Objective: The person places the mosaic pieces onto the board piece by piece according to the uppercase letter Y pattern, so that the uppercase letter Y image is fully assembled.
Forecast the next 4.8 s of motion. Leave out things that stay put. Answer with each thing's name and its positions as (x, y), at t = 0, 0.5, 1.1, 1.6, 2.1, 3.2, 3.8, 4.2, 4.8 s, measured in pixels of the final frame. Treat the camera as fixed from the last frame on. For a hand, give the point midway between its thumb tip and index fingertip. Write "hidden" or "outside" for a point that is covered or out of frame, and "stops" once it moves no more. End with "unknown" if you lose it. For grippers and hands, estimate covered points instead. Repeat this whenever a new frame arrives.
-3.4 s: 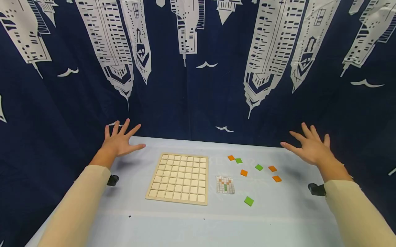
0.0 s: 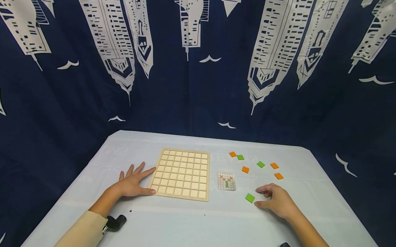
green square mosaic tile: (250, 198) (250, 198) (250, 198) (250, 197) (248, 195) (238, 189) (227, 187) (218, 186) (207, 183)
right hand: (259, 198) (258, 198) (255, 199) (255, 200) (253, 197) (243, 192) (233, 191) (224, 189) (212, 186)

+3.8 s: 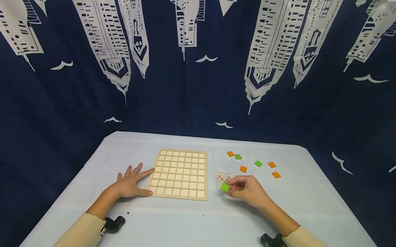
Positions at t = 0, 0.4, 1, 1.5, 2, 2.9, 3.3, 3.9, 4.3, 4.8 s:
green square mosaic tile: (225, 187) (216, 186) (205, 184) (195, 182) (189, 182) (181, 182) (179, 182) stops
right hand: (231, 190) (222, 189) (210, 186) (201, 185) (194, 185) (187, 184) (184, 184) stops

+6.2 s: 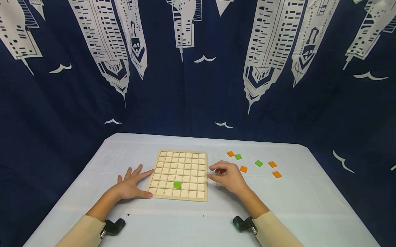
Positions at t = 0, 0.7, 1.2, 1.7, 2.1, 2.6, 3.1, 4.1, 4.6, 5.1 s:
right hand: (213, 173) (239, 166) (255, 165) (262, 164) stops

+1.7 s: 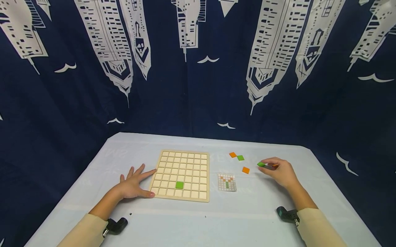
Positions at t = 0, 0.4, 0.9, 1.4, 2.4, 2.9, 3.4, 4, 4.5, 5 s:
green square mosaic tile: (261, 165) (261, 165) (261, 165) (261, 164) (261, 164) (261, 164) (261, 164) (259, 166) (256, 169) (253, 171)
right hand: (265, 165) (266, 165) (266, 165) (266, 166) (266, 166) (266, 166) (266, 166) (264, 168) (261, 171) (257, 173)

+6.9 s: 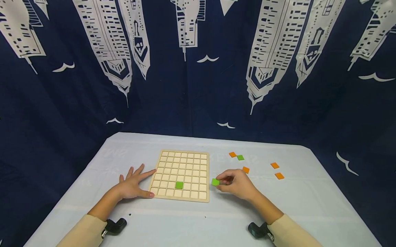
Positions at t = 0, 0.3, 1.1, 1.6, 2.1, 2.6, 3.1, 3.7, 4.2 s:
green square mosaic tile: (215, 183) (209, 181) (197, 179) (186, 179) (182, 178) stops
right hand: (221, 185) (215, 185) (202, 182) (192, 182) (187, 180) (186, 179) (186, 179) (186, 179) (195, 174)

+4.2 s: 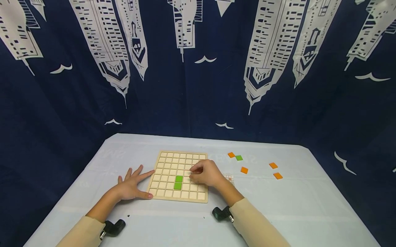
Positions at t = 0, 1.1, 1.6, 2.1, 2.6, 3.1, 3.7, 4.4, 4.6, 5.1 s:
right hand: (194, 174) (224, 162) (237, 158) (244, 156) stops

